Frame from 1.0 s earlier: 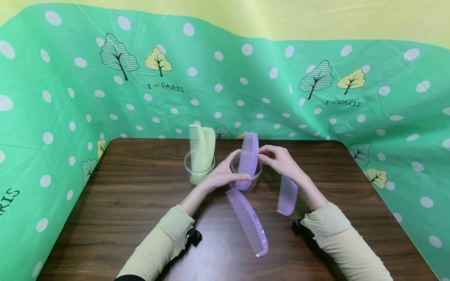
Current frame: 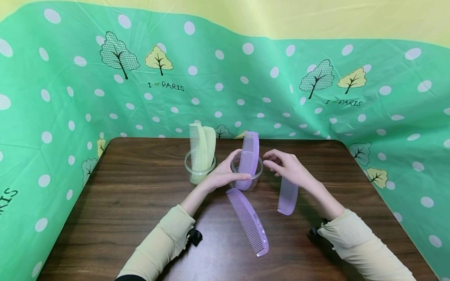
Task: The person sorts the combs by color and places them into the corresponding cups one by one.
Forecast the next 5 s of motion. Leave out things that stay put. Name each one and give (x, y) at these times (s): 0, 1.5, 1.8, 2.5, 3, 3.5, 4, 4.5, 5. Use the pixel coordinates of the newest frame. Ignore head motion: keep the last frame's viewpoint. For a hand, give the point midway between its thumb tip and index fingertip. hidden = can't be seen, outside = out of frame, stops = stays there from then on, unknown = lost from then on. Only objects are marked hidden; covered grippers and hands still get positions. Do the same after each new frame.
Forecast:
right hand: (271, 161) (264, 190) (260, 194) (254, 204) (250, 209) (249, 211) (248, 213) (249, 214) (251, 212)

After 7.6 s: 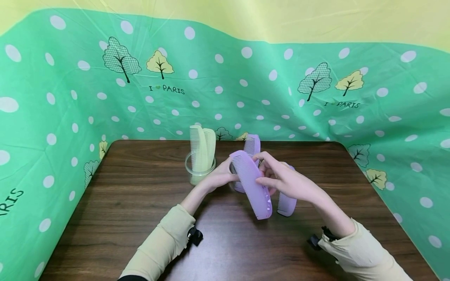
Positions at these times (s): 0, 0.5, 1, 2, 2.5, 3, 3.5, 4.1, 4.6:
purple comb: (253, 184) (252, 167) (254, 154) (256, 141) (253, 148) (252, 152) (251, 155) (250, 158) (248, 161)
right hand: (261, 172) (262, 156) (266, 142) (272, 129) (268, 135) (265, 139) (264, 142) (262, 147) (261, 150)

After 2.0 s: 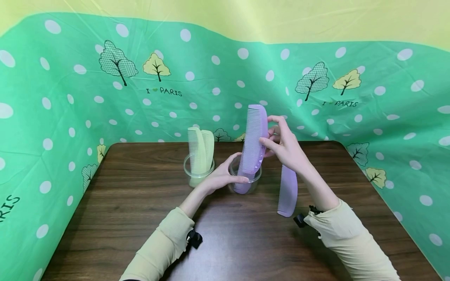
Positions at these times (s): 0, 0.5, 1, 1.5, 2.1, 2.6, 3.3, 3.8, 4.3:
purple comb: (254, 142) (251, 149) (250, 153) (250, 156) (248, 159) (247, 162) stops
right hand: (270, 129) (266, 135) (263, 139) (262, 143) (261, 147) (260, 150) (264, 151) (272, 150) (280, 153)

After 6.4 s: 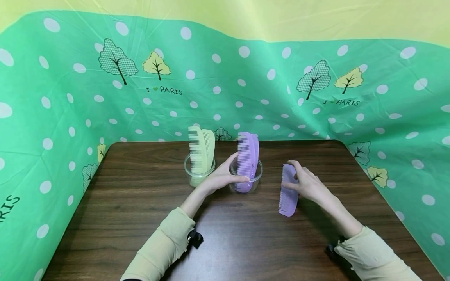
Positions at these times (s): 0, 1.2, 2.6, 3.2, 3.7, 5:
purple comb: (289, 190) (289, 190) (289, 190) (288, 188) (289, 183) (291, 167)
right hand: (292, 174) (294, 179) (295, 180) (297, 175) (298, 170) (303, 153)

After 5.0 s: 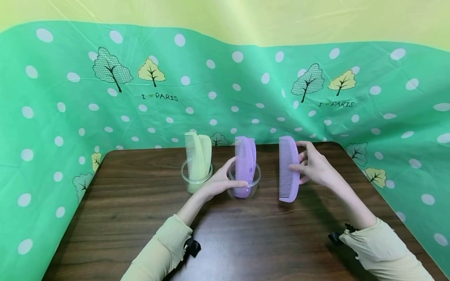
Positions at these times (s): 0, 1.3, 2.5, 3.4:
purple comb: (289, 169) (273, 144) (251, 156) (245, 165)
right hand: (300, 155) (286, 133) (263, 144) (258, 152)

